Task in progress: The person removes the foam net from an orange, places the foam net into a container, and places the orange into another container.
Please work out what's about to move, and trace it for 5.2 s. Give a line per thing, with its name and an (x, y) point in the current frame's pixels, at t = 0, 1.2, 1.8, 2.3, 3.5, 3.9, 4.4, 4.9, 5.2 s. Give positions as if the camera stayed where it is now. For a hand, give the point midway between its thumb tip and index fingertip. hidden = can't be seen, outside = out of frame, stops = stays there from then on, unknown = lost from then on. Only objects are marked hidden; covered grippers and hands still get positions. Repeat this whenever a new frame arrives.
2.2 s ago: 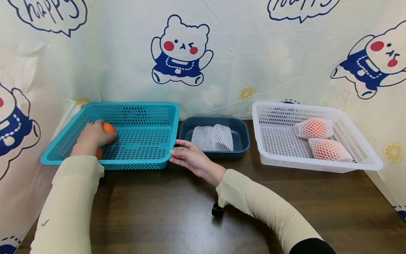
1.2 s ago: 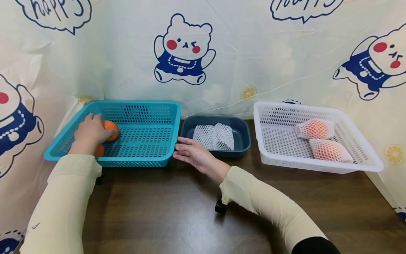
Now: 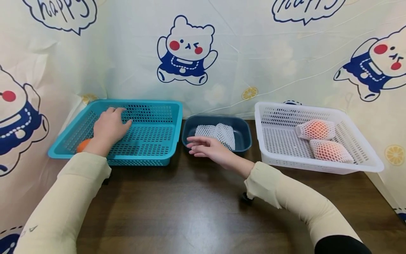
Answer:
left hand: (121, 116) (163, 126) (184, 134) (201, 137) (233, 144) (239, 142) (248, 141) (254, 140) (255, 140)
right hand: (184, 143) (218, 141) (246, 137) (270, 130) (315, 136) (315, 140) (317, 142) (315, 144) (314, 147)

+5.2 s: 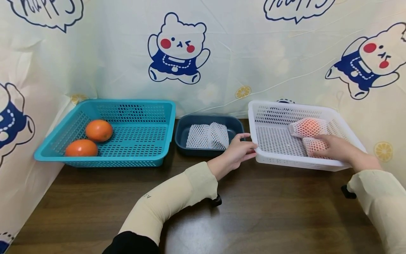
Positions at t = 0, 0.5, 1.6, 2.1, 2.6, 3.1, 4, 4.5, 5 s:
orange: (318, 147) (318, 147) (316, 146) (315, 143) (310, 140) (304, 138) (294, 138) (286, 138) (283, 139)
white foam net: (315, 147) (316, 146) (315, 146) (314, 143) (309, 140) (302, 138) (293, 138) (283, 138) (281, 141)
right hand: (306, 145) (306, 146) (306, 146) (303, 144) (297, 141) (290, 139) (278, 139) (271, 139) (267, 140)

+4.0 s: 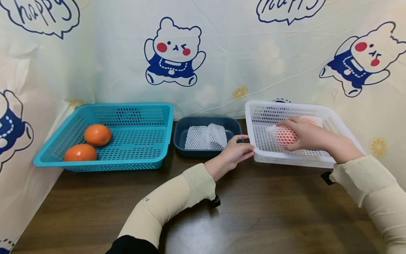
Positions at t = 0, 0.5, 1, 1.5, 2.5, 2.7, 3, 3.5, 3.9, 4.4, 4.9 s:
orange: (289, 136) (282, 137) (278, 138) (272, 141) (258, 152) (253, 154) (250, 157) (244, 158) (236, 163) (228, 167) (224, 171)
white foam net: (286, 136) (279, 137) (275, 138) (269, 141) (254, 151) (250, 153) (247, 156) (241, 157) (233, 162) (226, 166) (221, 169)
left hand: (246, 141) (246, 142) (246, 142) (243, 142) (229, 150) (226, 151) (221, 156) (212, 159) (209, 162) (205, 165) (204, 169)
right hand: (275, 138) (267, 138) (264, 139) (257, 141) (242, 151) (239, 153) (236, 155) (230, 157) (223, 162) (217, 167) (213, 171)

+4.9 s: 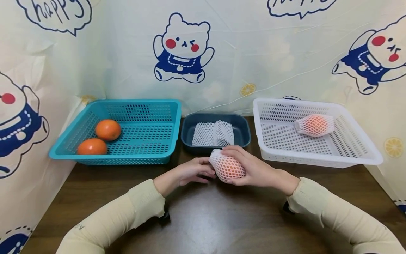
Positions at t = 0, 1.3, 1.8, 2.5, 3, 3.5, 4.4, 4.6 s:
orange: (230, 168) (230, 173) (231, 175) (232, 177) (228, 175) (228, 177) (224, 176) (223, 176)
left hand: (210, 166) (214, 167) (215, 165) (214, 165) (212, 162) (217, 164) stops

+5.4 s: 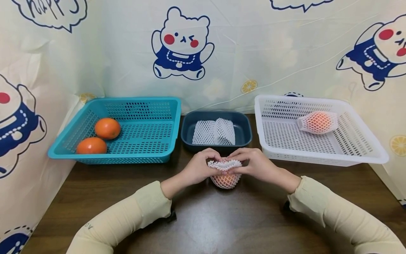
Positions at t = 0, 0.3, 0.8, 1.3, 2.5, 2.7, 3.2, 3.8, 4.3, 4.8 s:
white foam net: (225, 172) (225, 172) (224, 171) (223, 171) (223, 167) (223, 168) (225, 160) (228, 153) (229, 138) (213, 130)
left hand: (218, 168) (216, 166) (220, 166) (217, 167) (217, 162) (217, 163) (216, 160) (226, 169) (227, 170) (226, 176)
right hand: (222, 167) (223, 164) (221, 163) (222, 164) (226, 163) (226, 162) (225, 163) (227, 158) (227, 145) (214, 137)

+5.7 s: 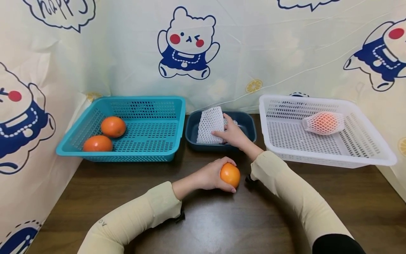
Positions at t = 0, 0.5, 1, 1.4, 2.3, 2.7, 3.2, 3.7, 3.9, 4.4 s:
orange: (229, 176) (229, 175) (228, 175) (226, 174) (210, 157) (191, 152) (162, 143) (141, 133) (136, 133) (130, 130)
left hand: (229, 177) (229, 177) (229, 176) (227, 174) (211, 154) (192, 147) (160, 136) (139, 126) (133, 125) (129, 123)
right hand: (213, 123) (211, 133) (212, 133) (212, 130) (210, 127) (203, 128) (189, 132) (177, 135) stops

